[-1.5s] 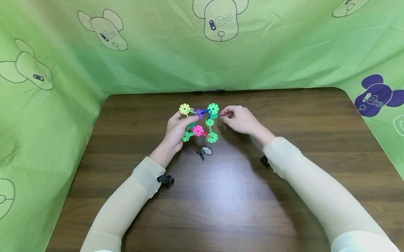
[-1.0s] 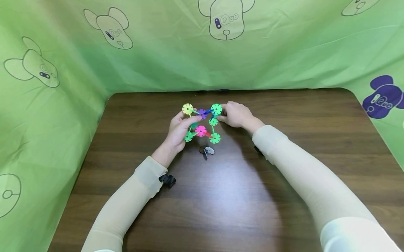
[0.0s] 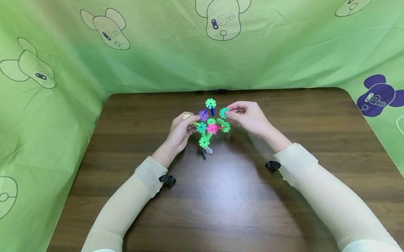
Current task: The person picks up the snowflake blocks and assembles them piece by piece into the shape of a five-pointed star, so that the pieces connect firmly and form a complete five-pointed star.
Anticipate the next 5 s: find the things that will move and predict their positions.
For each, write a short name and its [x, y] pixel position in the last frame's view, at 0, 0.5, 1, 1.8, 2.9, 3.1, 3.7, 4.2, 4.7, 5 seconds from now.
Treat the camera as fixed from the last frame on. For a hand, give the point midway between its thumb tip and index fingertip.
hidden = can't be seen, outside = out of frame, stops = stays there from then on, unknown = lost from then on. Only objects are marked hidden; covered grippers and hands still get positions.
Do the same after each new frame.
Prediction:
multicolored snowflake block star frame: [208, 123] [211, 126] [213, 127] [213, 129] [204, 128] [194, 119] [188, 114] [191, 116] [201, 121] [205, 123]
teal snowflake block: [224, 113] [222, 118] [218, 120] [216, 123] [208, 120] [195, 110] [188, 105] [192, 107] [202, 111] [206, 113]
brown, blue and white snowflake block cluster: [206, 152] [206, 152] [206, 152] [206, 152] [206, 152] [206, 152] [206, 153] [206, 152] [219, 113] [221, 109]
left hand: [208, 117] [213, 117] [217, 123] [221, 118] [212, 115] [199, 107] [191, 104] [195, 105] [209, 110] [214, 113]
right hand: [236, 113] [235, 117] [231, 119] [230, 121] [229, 119] [233, 118] [217, 150] [221, 146] [233, 113] [236, 108]

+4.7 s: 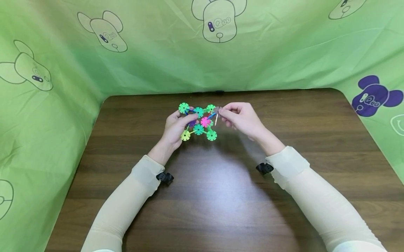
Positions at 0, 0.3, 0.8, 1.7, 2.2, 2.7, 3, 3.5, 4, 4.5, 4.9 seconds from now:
multicolored snowflake block star frame: [198, 122] [202, 124] [204, 126] [199, 127] [196, 124] [197, 124] [202, 127] [207, 129] [209, 130] [212, 133] [212, 133]
teal snowflake block: [199, 112] [203, 114] [205, 116] [199, 116] [195, 114] [196, 114] [199, 116] [201, 121] [204, 122] [206, 127] [205, 128]
brown, blue and white snowflake block cluster: [216, 114] [218, 110] [217, 111] [208, 109] [203, 106] [205, 107] [205, 108] [205, 110] [209, 111] [206, 112] [206, 113]
light green snowflake block: [210, 124] [210, 124] [210, 124] [210, 124] [210, 124] [210, 122] [214, 123] [227, 116] [221, 122] [216, 122] [216, 122]
left hand: [206, 112] [211, 114] [213, 115] [208, 117] [203, 115] [204, 114] [206, 113] [211, 118] [215, 119] [220, 117] [221, 117]
right hand: [230, 114] [233, 109] [232, 111] [231, 110] [224, 121] [221, 124] [227, 123] [239, 116] [232, 121] [229, 122] [229, 123]

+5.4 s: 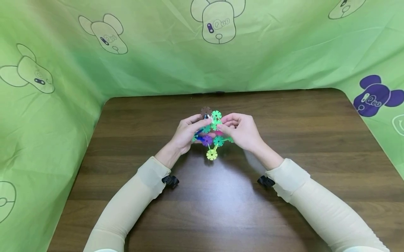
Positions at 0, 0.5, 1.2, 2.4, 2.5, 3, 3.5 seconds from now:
multicolored snowflake block star frame: [212, 135] [213, 136] [213, 150] [211, 143] [211, 141] [213, 141] [215, 143]
teal snowflake block: [206, 129] [206, 130] [208, 140] hidden hidden hidden hidden
brown, blue and white snowflake block cluster: [206, 114] [206, 114] [215, 126] [204, 117] [204, 116] [206, 116] [209, 118]
light green snowflake block: [215, 125] [215, 126] [220, 140] [212, 128] [212, 127] [215, 127] [217, 129]
left hand: [223, 120] [223, 120] [226, 131] [218, 127] [218, 126] [220, 125] [222, 128]
right hand: [229, 126] [229, 125] [230, 132] [236, 132] stops

